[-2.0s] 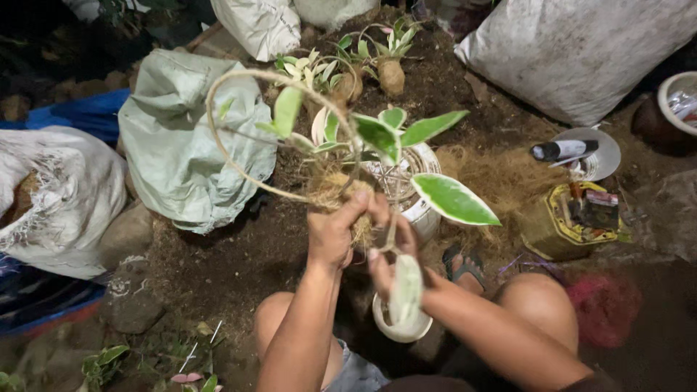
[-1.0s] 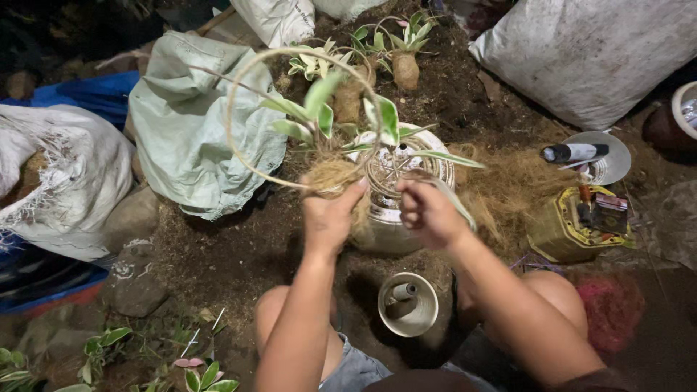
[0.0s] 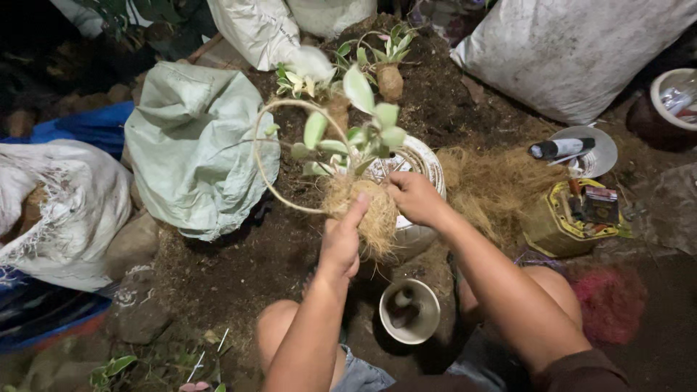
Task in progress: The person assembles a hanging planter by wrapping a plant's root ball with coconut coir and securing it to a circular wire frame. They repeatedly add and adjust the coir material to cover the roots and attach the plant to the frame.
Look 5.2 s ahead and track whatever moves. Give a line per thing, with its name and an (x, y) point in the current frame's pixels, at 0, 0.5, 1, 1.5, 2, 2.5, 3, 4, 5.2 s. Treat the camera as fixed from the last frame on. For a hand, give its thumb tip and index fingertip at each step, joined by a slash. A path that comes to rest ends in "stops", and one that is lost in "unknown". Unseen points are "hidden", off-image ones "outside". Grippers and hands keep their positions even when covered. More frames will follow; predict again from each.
variegated plant with coir root ball and wire hoop: (354, 196) (347, 180) (365, 185) (370, 172) (351, 171) (361, 174) (379, 188) (369, 178) (370, 186)
left hand: (359, 195)/(364, 186) (370, 194)/(346, 179) (388, 215)/(381, 182) (400, 199)/(367, 177) (365, 193)/(352, 177) (353, 200)/(348, 175) (385, 219)/(384, 199) (370, 206)/(363, 191) (366, 208)/(354, 194)
right hand: (384, 191)/(385, 194) (380, 203)/(387, 200) (400, 197)/(405, 190) (411, 180)/(405, 186) (384, 207)/(377, 207) (381, 211)/(372, 203) (423, 170)/(417, 178) (386, 209)/(379, 208) (414, 194)/(410, 204)

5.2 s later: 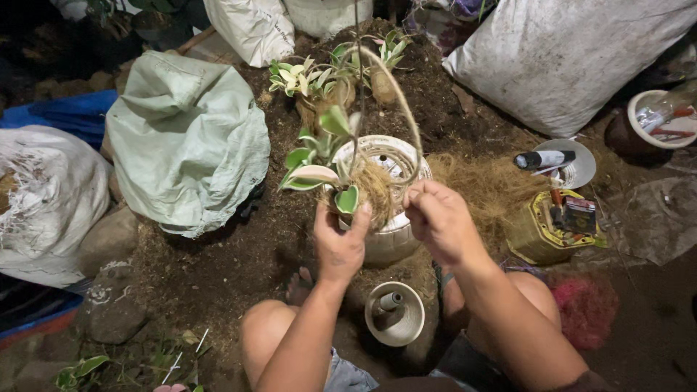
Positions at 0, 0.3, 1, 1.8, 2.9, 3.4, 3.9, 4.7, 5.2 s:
variegated plant with coir root ball and wire hoop: (368, 187) (363, 186) (374, 214) (367, 199) (348, 197) (354, 197) (346, 196) (374, 201) (372, 205)
left hand: (364, 209)/(351, 194) (363, 207)/(352, 194) (348, 210)/(359, 195) (387, 230)/(370, 199) (358, 213)/(351, 191) (361, 225)/(359, 194) (368, 222)/(369, 201) (379, 239)/(366, 206) (386, 238)/(383, 215)
right hand: (412, 196)/(407, 206) (369, 236)/(363, 241) (402, 191)/(396, 199) (395, 218)/(397, 213) (365, 251)/(359, 243) (377, 253)/(369, 252) (383, 253)/(374, 248) (390, 239)/(382, 237) (405, 227)/(398, 226)

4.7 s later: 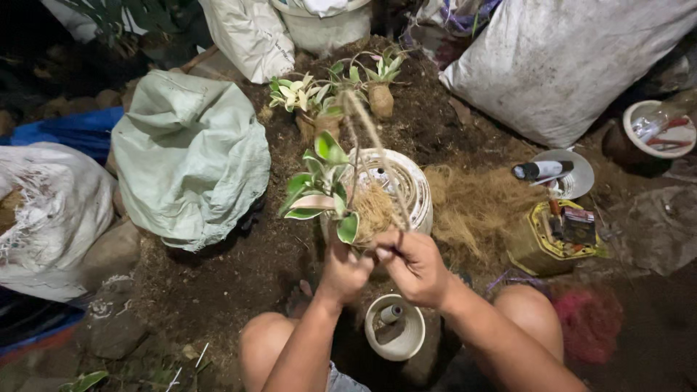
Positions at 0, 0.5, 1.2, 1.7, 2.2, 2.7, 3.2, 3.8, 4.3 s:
variegated plant with coir root ball and wire hoop: (368, 209) (366, 213) (355, 208) (350, 204) (359, 230) (352, 209) (359, 228) (344, 206) (355, 219)
left hand: (374, 246)/(361, 214) (381, 245)/(378, 223) (363, 243)/(372, 232) (342, 221)/(344, 222) (370, 247)/(365, 217) (358, 215)/(361, 222) (361, 230)/(366, 215) (337, 198)/(354, 194) (372, 223)/(369, 207)
right hand: (385, 246)/(377, 245) (398, 234)/(392, 234) (370, 269)/(360, 274) (357, 269)/(349, 270) (407, 199)/(402, 211) (371, 265)/(365, 269) (391, 218)/(390, 228) (361, 280)/(360, 279) (396, 214)/(393, 224)

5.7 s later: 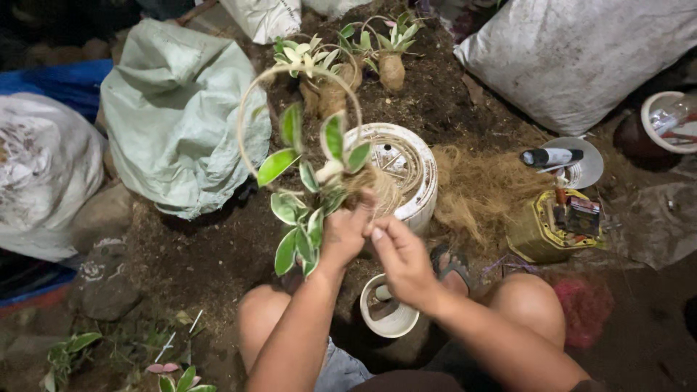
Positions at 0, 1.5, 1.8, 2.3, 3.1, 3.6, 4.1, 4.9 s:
variegated plant with coir root ball and wire hoop: (357, 187) (361, 181) (364, 190) (373, 191) (368, 195) (370, 198) (368, 194) (334, 192)
left hand: (370, 194)/(368, 205) (380, 207)/(370, 182) (369, 216)/(367, 182) (389, 211)/(377, 183) (383, 225)/(375, 187) (376, 218)/(368, 186) (376, 212)/(362, 187) (335, 194)/(330, 174)
right hand: (375, 236)/(367, 237) (375, 232)/(389, 212) (410, 202)/(407, 194) (409, 190)/(405, 193) (401, 215)/(403, 198) (400, 210)/(402, 204) (397, 199)/(400, 195) (436, 207)/(437, 199)

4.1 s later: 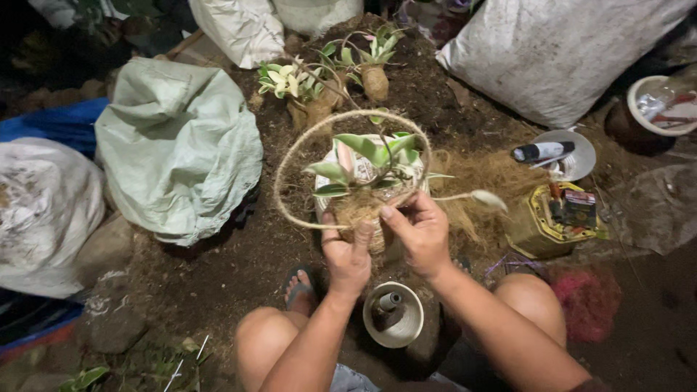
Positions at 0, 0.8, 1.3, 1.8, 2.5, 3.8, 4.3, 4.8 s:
variegated plant with coir root ball and wire hoop: (359, 209) (327, 210) (335, 211) (350, 207) (362, 215) (362, 219) (354, 217) (291, 227)
left hand: (368, 226)/(354, 202) (326, 212)/(322, 192) (345, 215)/(325, 193) (356, 214)/(330, 201) (357, 217)/(355, 198) (352, 215)/(363, 213) (368, 218)/(346, 207) (292, 228)/(280, 204)
right hand: (388, 211)/(391, 208) (426, 217)/(427, 209) (437, 210)/(433, 221) (370, 260)/(363, 267) (374, 237)/(369, 222) (373, 233)/(375, 214) (396, 237)/(395, 245) (423, 266)/(408, 243)

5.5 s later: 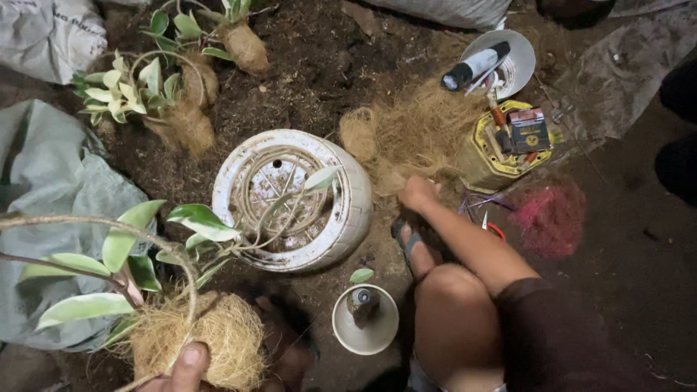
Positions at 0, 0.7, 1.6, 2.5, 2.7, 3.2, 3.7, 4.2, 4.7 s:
variegated plant with coir root ball and wire hoop: (196, 332) (195, 317) (183, 327) (177, 311) (182, 297) (227, 271) (269, 257) (258, 264) (282, 254)
loose clump of coconut coir: (414, 136) (420, 143) (397, 145) (414, 143) (400, 151) (365, 196) (347, 217) (359, 220) (372, 211)
left hand: (201, 340)/(178, 309) (200, 324)/(162, 289) (180, 333)/(152, 294) (152, 321)/(171, 281) (169, 323)/(178, 267) (224, 291)/(229, 232) (280, 269)/(268, 229) (259, 271)/(237, 231) (283, 258)/(266, 229)
right hand: (395, 192)/(411, 185) (458, 115)/(457, 101) (428, 151)/(430, 144) (463, 120)/(453, 108) (446, 128)/(427, 112) (372, 170)/(373, 167) (341, 216)/(315, 190) (345, 196)/(342, 191) (376, 170)/(370, 165)

